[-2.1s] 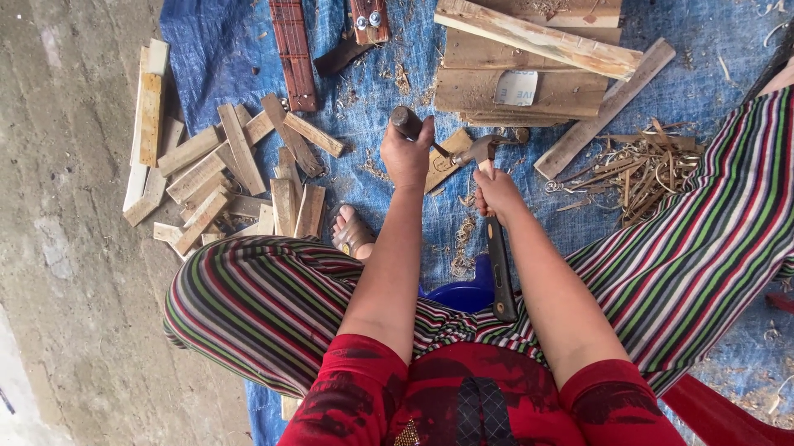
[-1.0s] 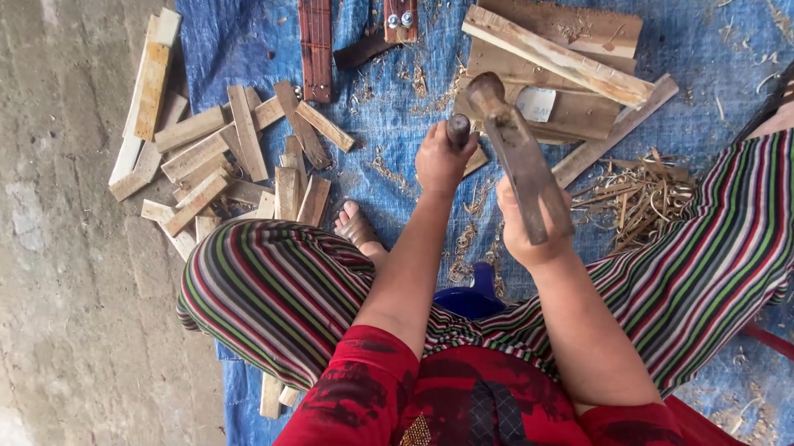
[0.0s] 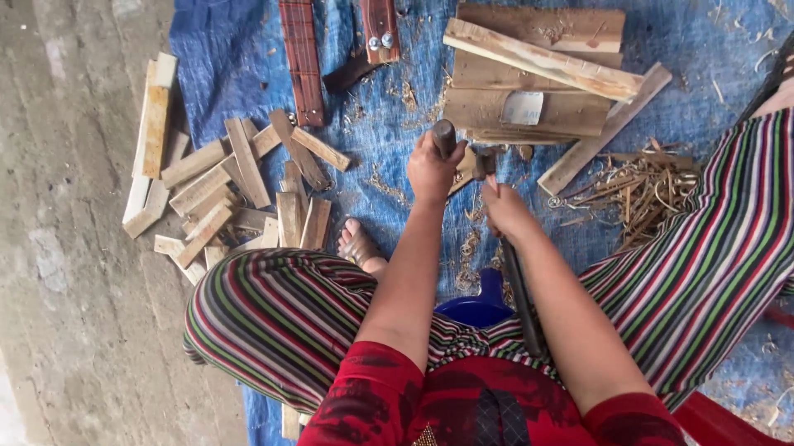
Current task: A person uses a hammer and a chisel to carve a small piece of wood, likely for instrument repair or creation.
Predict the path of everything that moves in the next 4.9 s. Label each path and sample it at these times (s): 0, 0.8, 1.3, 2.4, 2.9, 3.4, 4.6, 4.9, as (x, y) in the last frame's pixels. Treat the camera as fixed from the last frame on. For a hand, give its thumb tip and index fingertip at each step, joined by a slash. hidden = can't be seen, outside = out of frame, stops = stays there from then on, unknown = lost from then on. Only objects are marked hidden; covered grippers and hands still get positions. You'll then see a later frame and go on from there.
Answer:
claw hammer with black handle: (507, 245) (497, 252) (498, 251) (498, 244) (495, 241) (498, 238) (449, 186) (476, 189)
dark-handled chisel: (444, 141) (417, 137) (394, 178) (414, 149) (417, 161) (420, 164) (433, 167) (437, 168)
left hand: (466, 144)/(441, 141) (425, 122)/(417, 126) (379, 163)/(378, 179) (419, 145)/(409, 135) (433, 155)/(421, 153) (438, 160)/(422, 157) (450, 167)/(437, 171) (449, 163)/(443, 167)
right hand: (483, 184)/(480, 198) (477, 194)/(478, 203) (477, 195)/(476, 204) (481, 188)/(482, 197) (481, 187)/(478, 198) (486, 184)/(483, 193) (454, 196)/(451, 207) (470, 215)/(458, 206)

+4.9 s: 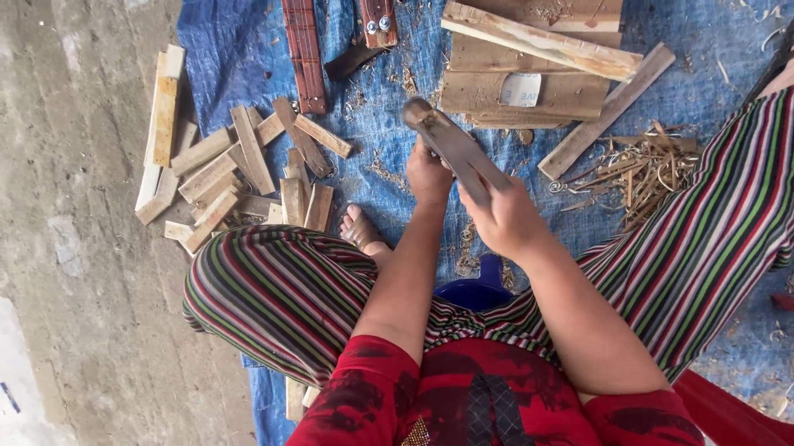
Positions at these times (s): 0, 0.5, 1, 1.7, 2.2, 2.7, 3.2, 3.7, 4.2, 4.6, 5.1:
claw hammer with black handle: (465, 161) (456, 152) (511, 227) (503, 225) (502, 226) (503, 224) (503, 225) (502, 224) (502, 225) (515, 222) (527, 222)
dark-handled chisel: (434, 151) (430, 143) (417, 154) (400, 173) (427, 140) (456, 136) (464, 137) (470, 138) stops
left hand: (446, 145)/(440, 150) (450, 144)/(437, 144) (431, 151)/(420, 149) (401, 165)/(392, 167) (445, 148)/(447, 130) (460, 153)/(467, 131) (467, 156)/(475, 130) (467, 154)/(480, 132) (471, 156)/(485, 135) stops
right hand: (458, 187)/(448, 180) (462, 166)/(451, 172) (487, 164)/(484, 186) (489, 160)/(478, 181) (490, 161)/(481, 180) (489, 159)/(481, 179) (489, 159)/(482, 179) (489, 157)/(482, 179) (489, 157)/(482, 178) (503, 138)/(490, 163) (518, 166)/(493, 183)

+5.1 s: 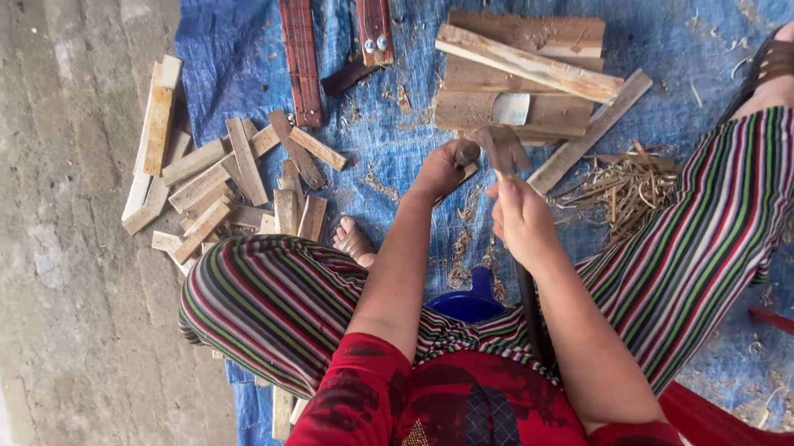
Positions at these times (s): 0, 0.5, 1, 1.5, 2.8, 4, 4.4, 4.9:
claw hammer with black handle: (519, 235) (521, 233) (527, 230) (534, 236) (511, 246) (508, 247) (509, 247) (538, 192)
dark-handled chisel: (465, 154) (471, 151) (472, 151) (471, 144) (421, 175) (442, 152) (450, 152) (460, 157)
left hand: (468, 172)/(480, 154) (472, 172)/(482, 156) (472, 168)/(483, 149) (470, 164)/(473, 139) (435, 175)/(429, 172) (455, 163)/(458, 148) (460, 170)/(470, 154) (465, 179)/(476, 152)
right hand: (510, 182)/(486, 198) (518, 175)/(492, 194) (518, 179)/(493, 196) (533, 163)/(503, 186) (494, 188)/(495, 191) (489, 186)/(490, 191) (490, 186)/(490, 187) (528, 200)/(504, 187)

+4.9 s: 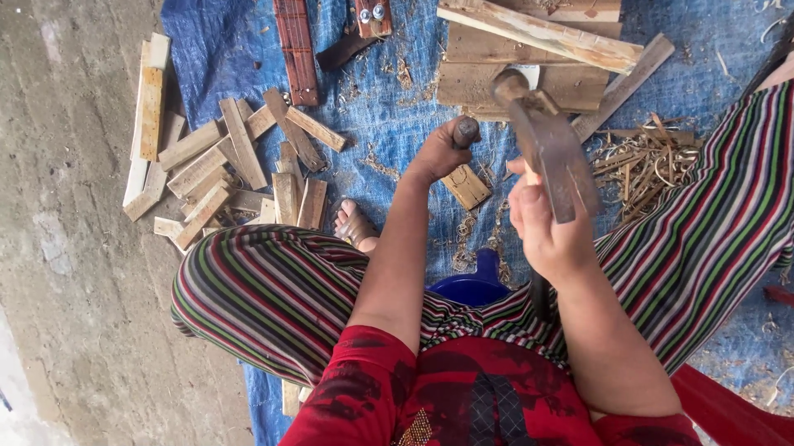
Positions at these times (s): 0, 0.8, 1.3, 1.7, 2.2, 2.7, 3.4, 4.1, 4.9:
claw hammer with black handle: (546, 173) (526, 232) (529, 229) (528, 230) (527, 230) (527, 232) (508, 230) (508, 225) (541, 254)
dark-handled chisel: (464, 134) (449, 126) (446, 122) (449, 123) (447, 125) (445, 125) (451, 130) (452, 132) (501, 209)
left hand: (469, 157)/(480, 128) (458, 150)/(460, 127) (458, 140)/(457, 119) (460, 144)/(458, 123) (457, 146)/(457, 125) (457, 145)/(459, 127) (458, 150)/(460, 131) (466, 150)/(459, 121) (500, 228)/(495, 201)
right hand: (534, 183)/(509, 167) (510, 154)/(491, 174) (519, 150)/(502, 168) (515, 150)/(499, 167) (515, 152)/(498, 168) (513, 153)/(496, 170) (492, 146)/(470, 168) (483, 150)/(470, 172) (507, 203)/(506, 195)

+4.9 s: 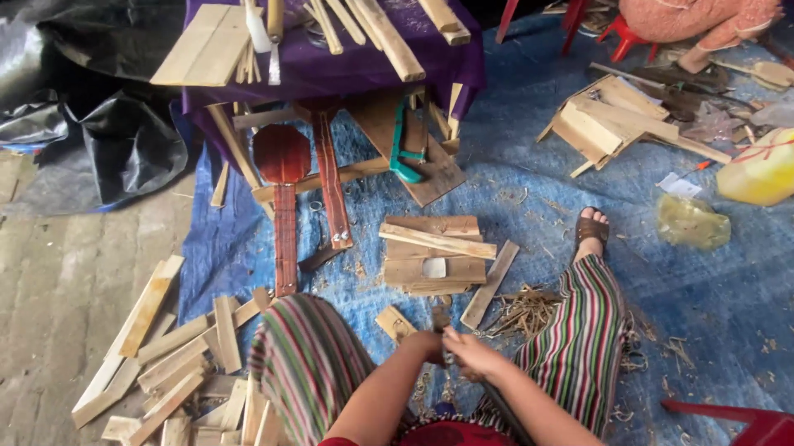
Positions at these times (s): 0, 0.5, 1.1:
claw hammer with black handle: (478, 378) (654, 329) (518, 275)
dark-handled chisel: (444, 357) (422, 370) (398, 385)
left hand: (447, 371)/(439, 353) (473, 382)/(468, 370) (394, 363)/(389, 361)
right hand: (443, 339)/(444, 338) (634, 340)/(615, 338) (519, 280)/(505, 283)

